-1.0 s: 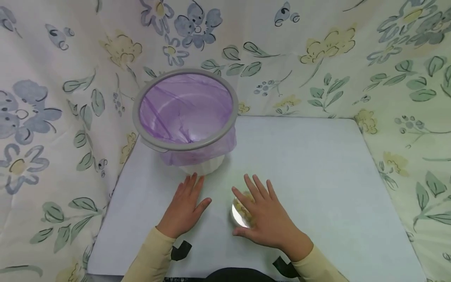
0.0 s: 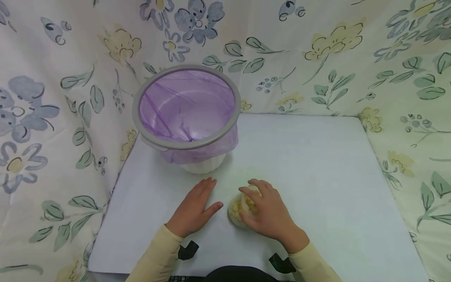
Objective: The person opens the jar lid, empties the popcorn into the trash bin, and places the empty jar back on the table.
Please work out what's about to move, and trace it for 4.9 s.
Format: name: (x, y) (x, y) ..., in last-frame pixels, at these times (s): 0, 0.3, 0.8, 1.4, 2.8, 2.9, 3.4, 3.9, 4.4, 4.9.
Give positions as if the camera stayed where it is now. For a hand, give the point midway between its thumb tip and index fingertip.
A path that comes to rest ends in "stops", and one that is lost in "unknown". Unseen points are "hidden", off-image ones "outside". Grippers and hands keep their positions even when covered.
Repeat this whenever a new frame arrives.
clear plastic jar: (241, 211) (237, 204) (237, 208) (236, 209) (240, 205) (239, 204) (231, 231) (234, 216) (240, 196) (237, 202)
clear round jar lid: (249, 203) (253, 198) (250, 201) (251, 199) (251, 194) (250, 194) (245, 213) (246, 197) (250, 184) (249, 189)
yellow popcorn: (240, 211) (234, 204) (235, 209) (233, 210) (237, 206) (236, 206) (229, 235) (230, 220) (238, 198) (233, 203)
left hand: (218, 193) (236, 201) (245, 205) (246, 207) (249, 202) (249, 203) (239, 215) (238, 201) (246, 192) (247, 197)
right hand: (239, 202) (242, 194) (239, 195) (236, 198) (239, 185) (238, 187) (230, 215) (234, 204) (240, 173) (233, 188)

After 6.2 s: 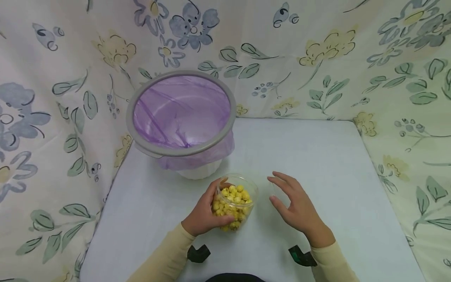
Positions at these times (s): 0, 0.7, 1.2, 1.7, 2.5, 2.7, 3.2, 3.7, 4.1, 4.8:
clear plastic jar: (235, 203) (237, 206) (239, 207) (237, 209) (218, 207) (213, 208) (211, 210) (207, 207) (182, 204) (91, 120)
clear round jar lid: (283, 199) (289, 201) (288, 202) (287, 204) (286, 210) (286, 210) hidden hidden hidden hidden
yellow popcorn: (233, 206) (235, 208) (237, 210) (236, 212) (217, 208) (211, 209) (210, 211) (206, 208) (182, 206) (92, 122)
left hand: (231, 197) (232, 202) (235, 204) (234, 206) (216, 204) (210, 205) (209, 208) (204, 205) (178, 202) (90, 121)
right hand: (270, 189) (279, 195) (278, 199) (277, 201) (254, 153) (237, 141) (210, 144) stops

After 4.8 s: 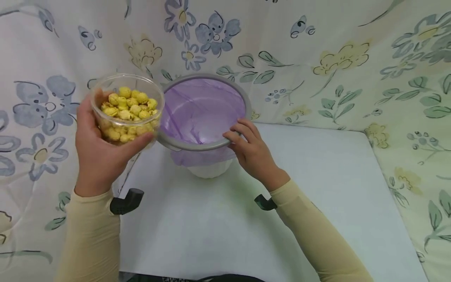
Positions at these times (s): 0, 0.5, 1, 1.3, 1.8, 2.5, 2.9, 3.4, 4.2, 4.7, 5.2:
clear plastic jar: (128, 112) (158, 89) (165, 94) (165, 93) (167, 91) (166, 92) (168, 92) (168, 93) (172, 97) stops
yellow popcorn: (128, 114) (156, 91) (167, 95) (171, 97) (170, 94) (171, 96) (174, 97) (175, 98) (178, 104) stops
left hand: (127, 112) (160, 89) (167, 91) (168, 90) (167, 86) (169, 88) (169, 88) (170, 87) (173, 93) (173, 94) (175, 97)

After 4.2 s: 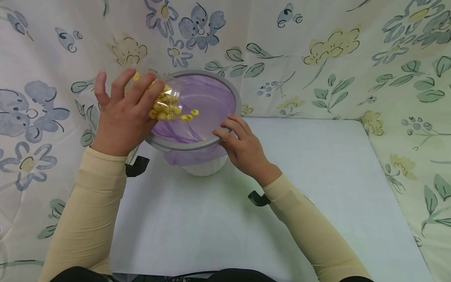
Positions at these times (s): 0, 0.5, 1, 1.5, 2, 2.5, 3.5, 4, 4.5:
clear plastic jar: (156, 96) (155, 97) (156, 98) (159, 100) (160, 100) (162, 98) (164, 98) (166, 98) (168, 98)
yellow popcorn: (163, 103) (161, 102) (162, 104) (166, 107) (165, 106) (168, 106) (172, 109) (176, 110) (179, 114)
left hand: (157, 93) (157, 94) (159, 96) (161, 98) (164, 101) (168, 100) stops

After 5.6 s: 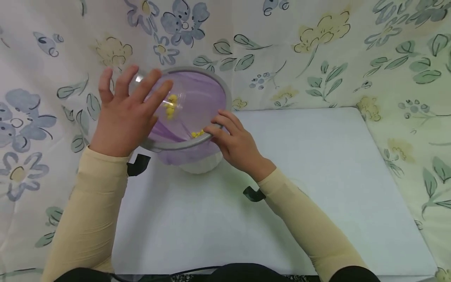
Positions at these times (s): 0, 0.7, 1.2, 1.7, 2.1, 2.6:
clear plastic jar: (158, 95) (160, 96) (162, 96) (141, 90) (158, 123) (201, 184)
left hand: (160, 96) (163, 98) (158, 98) (135, 92) (151, 126) (195, 190)

